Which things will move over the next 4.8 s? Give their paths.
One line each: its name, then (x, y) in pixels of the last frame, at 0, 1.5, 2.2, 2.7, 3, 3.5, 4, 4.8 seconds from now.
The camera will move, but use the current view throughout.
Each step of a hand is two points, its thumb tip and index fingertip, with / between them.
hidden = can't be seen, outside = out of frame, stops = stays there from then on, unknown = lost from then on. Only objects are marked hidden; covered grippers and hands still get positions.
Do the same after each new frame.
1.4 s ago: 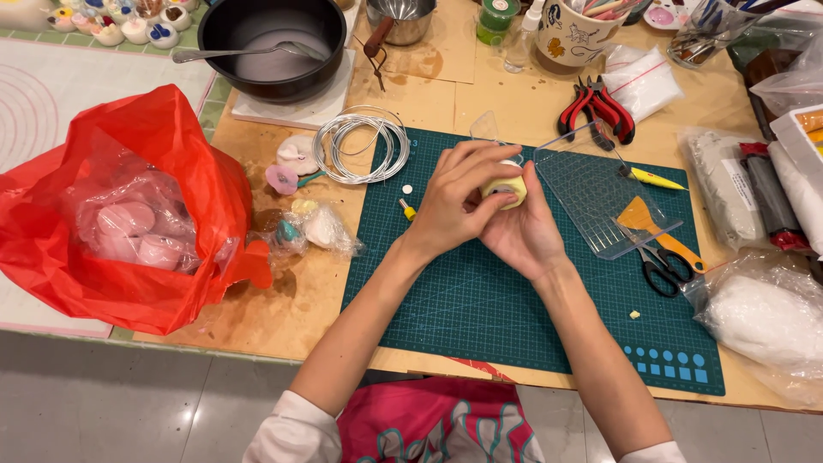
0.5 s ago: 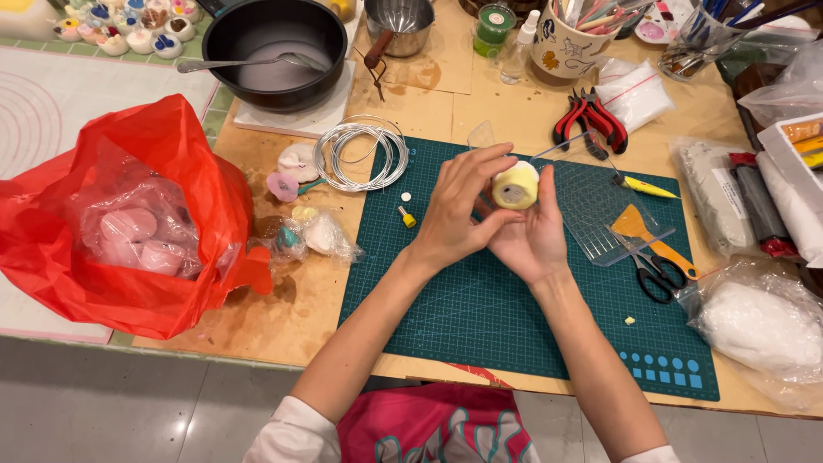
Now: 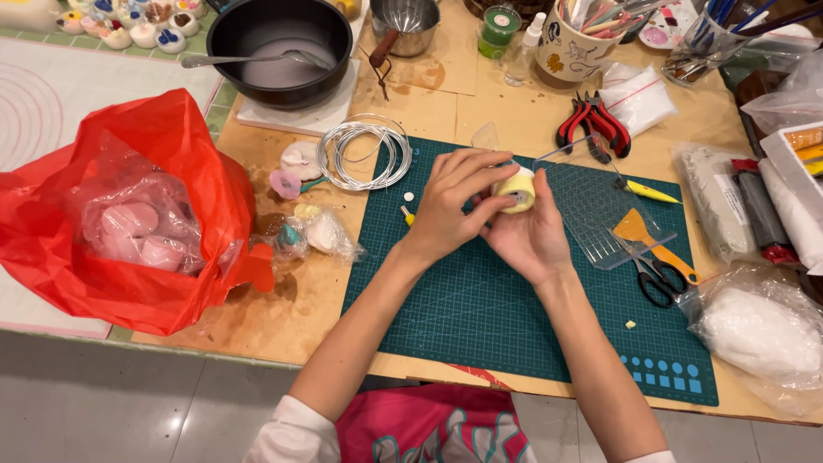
left hand: (507, 204)/(512, 173) (509, 201)/(521, 171) (508, 187)/(512, 155) (511, 187)/(516, 163) (501, 184)/(512, 173) (503, 198)/(507, 190) (502, 197)/(504, 187) (497, 196)/(515, 180)
right hand: (545, 173)/(500, 166) (538, 177)/(494, 165) (540, 175)/(496, 175) (529, 177)/(487, 175) (526, 179)/(487, 173) (527, 180)/(489, 177) (521, 181)/(484, 176) (535, 177)/(500, 172)

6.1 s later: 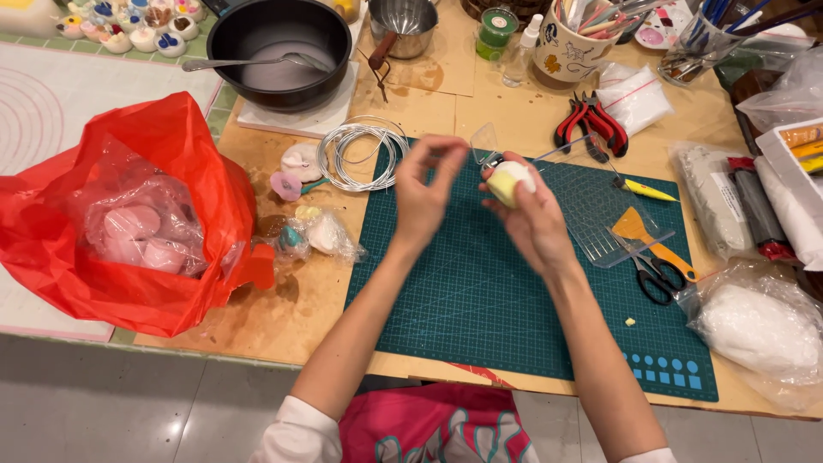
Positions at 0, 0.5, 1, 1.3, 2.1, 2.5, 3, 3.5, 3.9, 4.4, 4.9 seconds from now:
white and yellow clay cylinder: (511, 183) (482, 203) (482, 205) (485, 212) (485, 209) (486, 208) (482, 207) (483, 208) (485, 206) (480, 199) (480, 198)
small clear hinged case of cutters: (490, 157) (490, 157) (490, 157) (490, 157) (490, 157) (490, 157) (519, 173) (510, 175) stops
left hand: (461, 151)/(464, 146) (465, 173)/(467, 162) (489, 215)/(493, 186) (460, 193)/(474, 174) (461, 198)/(482, 190) (480, 221)/(487, 183) (486, 229)/(497, 176) (480, 222)/(497, 180) (476, 224)/(492, 179) (462, 208)/(473, 170) (469, 215)/(479, 170)
right hand: (522, 182)/(504, 156) (462, 230)/(487, 180) (518, 214)/(511, 198) (491, 243)/(495, 187) (477, 235)/(495, 190) (501, 216)/(496, 186) (529, 199)/(532, 171) (512, 206)/(506, 182) (486, 235)/(490, 184) (490, 226)/(492, 179) (487, 226)/(492, 179)

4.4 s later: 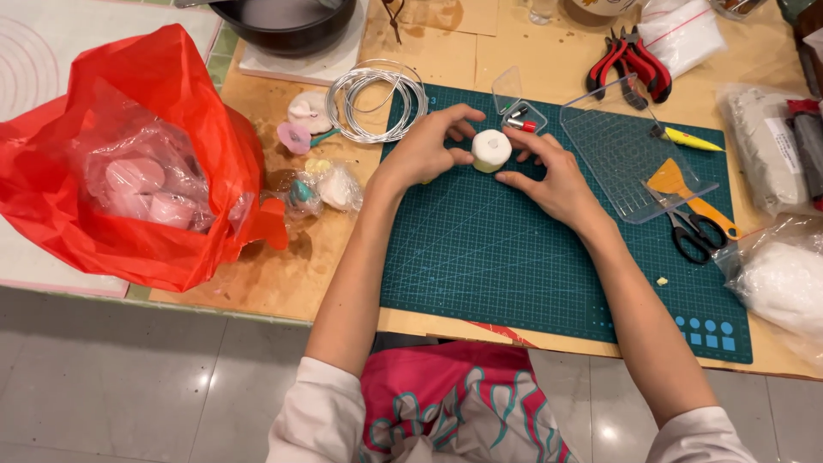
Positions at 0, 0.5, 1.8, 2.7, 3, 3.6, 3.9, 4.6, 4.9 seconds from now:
small white clay disc: hidden hidden hidden (519, 155) (531, 145) (531, 153) (533, 141) (534, 138) hidden
left hand: (471, 161)/(483, 119) (478, 169)/(489, 118) (416, 144)/(425, 136) (513, 154)/(520, 144) (514, 144)/(525, 137) (526, 160)/(531, 148) (517, 147)/(532, 137) (483, 110)/(495, 90) (490, 183)/(499, 105)
right hand: (500, 182)/(504, 128) (497, 181)/(504, 128) (586, 125)/(581, 118) (520, 159)/(514, 153) (536, 145)/(510, 149) (538, 150)/(517, 160) (539, 147)/(519, 146) (545, 141)/(530, 129) (544, 139)/(533, 138)

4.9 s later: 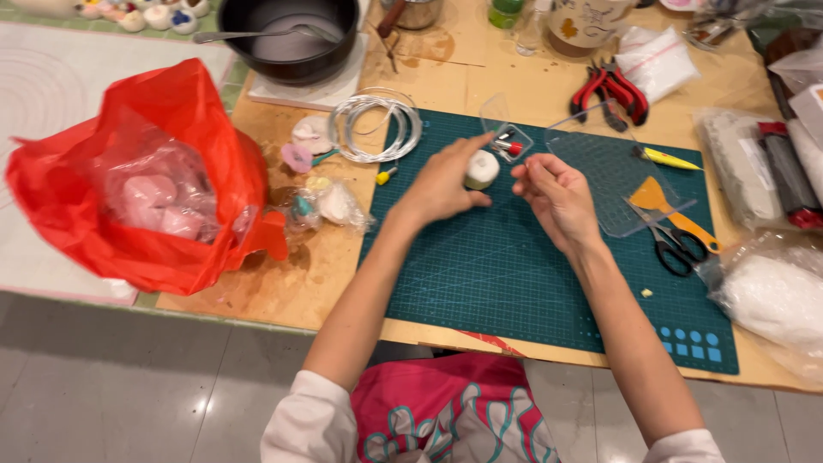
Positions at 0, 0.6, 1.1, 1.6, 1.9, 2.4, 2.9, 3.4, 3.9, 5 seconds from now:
left hand: (486, 205)/(492, 134) (396, 152)/(393, 127) (326, 220)/(339, 205) (399, 205)/(392, 189) (563, 165)/(560, 156) (728, 130)/(721, 124) (756, 118)/(744, 117) (778, 113)/(767, 113) (771, 115)/(756, 115) (734, 126)/(725, 126)
right hand: (535, 164)/(525, 163) (539, 159)/(527, 182) (501, 174)/(494, 172) (540, 189)/(543, 184) (621, 148)/(598, 152) outside outside outside outside outside

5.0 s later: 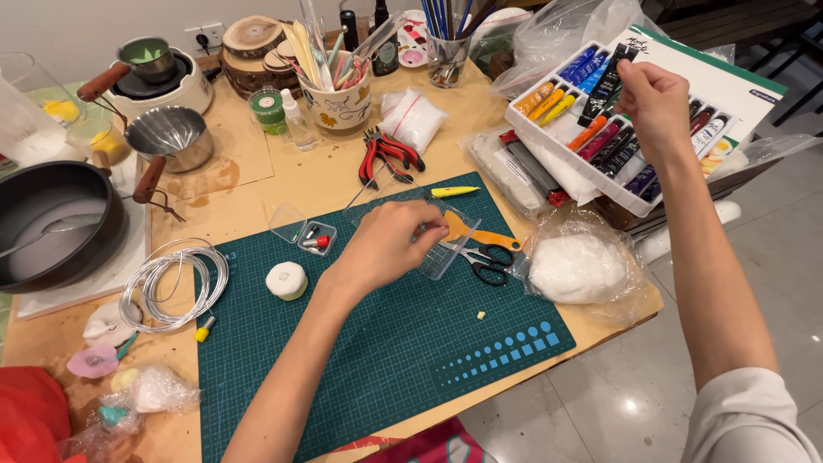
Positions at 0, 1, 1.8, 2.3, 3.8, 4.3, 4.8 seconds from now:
black paint tube: (604, 87) (289, 240) (289, 303) (320, 353) (365, 328) (357, 334) (355, 329)
left hand: (441, 234)/(440, 232) (294, 246)/(284, 242) (298, 310)/(284, 307) (330, 316)/(341, 346) (375, 339)/(365, 329) (298, 325)/(265, 272) (281, 319)/(260, 273)
right hand: (623, 62)/(620, 89) (322, 234)/(327, 237) (300, 279)/(304, 291) (338, 311)/(356, 318) (384, 301)/(399, 322) (383, 297)/(405, 321) (382, 299)/(397, 319)

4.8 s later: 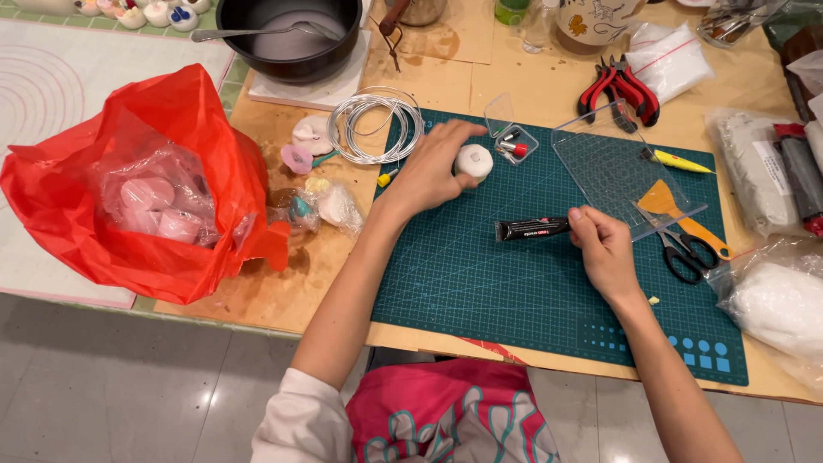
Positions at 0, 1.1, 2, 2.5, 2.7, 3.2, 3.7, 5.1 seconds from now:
black paint tube: (535, 229) (431, 123) (445, 132) (455, 139) (447, 146) (421, 167) stops
white clay in plastic wrap: (337, 206) (337, 206) (337, 206) (337, 206) (337, 206) (346, 224) (366, 221) (381, 240)
left hand: (475, 185)/(482, 132) (422, 141)/(424, 113) (438, 147)/(435, 114) (443, 152)/(446, 133) (444, 128)/(444, 114) (338, 226)/(341, 216) (359, 200)/(355, 192) (343, 267)/(328, 241)
right hand: (574, 214)/(574, 241) (572, 212)/(567, 220) (555, 223)/(548, 211) (519, 192)/(507, 193) (509, 186)/(503, 199) (409, 229)/(400, 222) (389, 209)/(382, 206) (411, 244)/(409, 225)

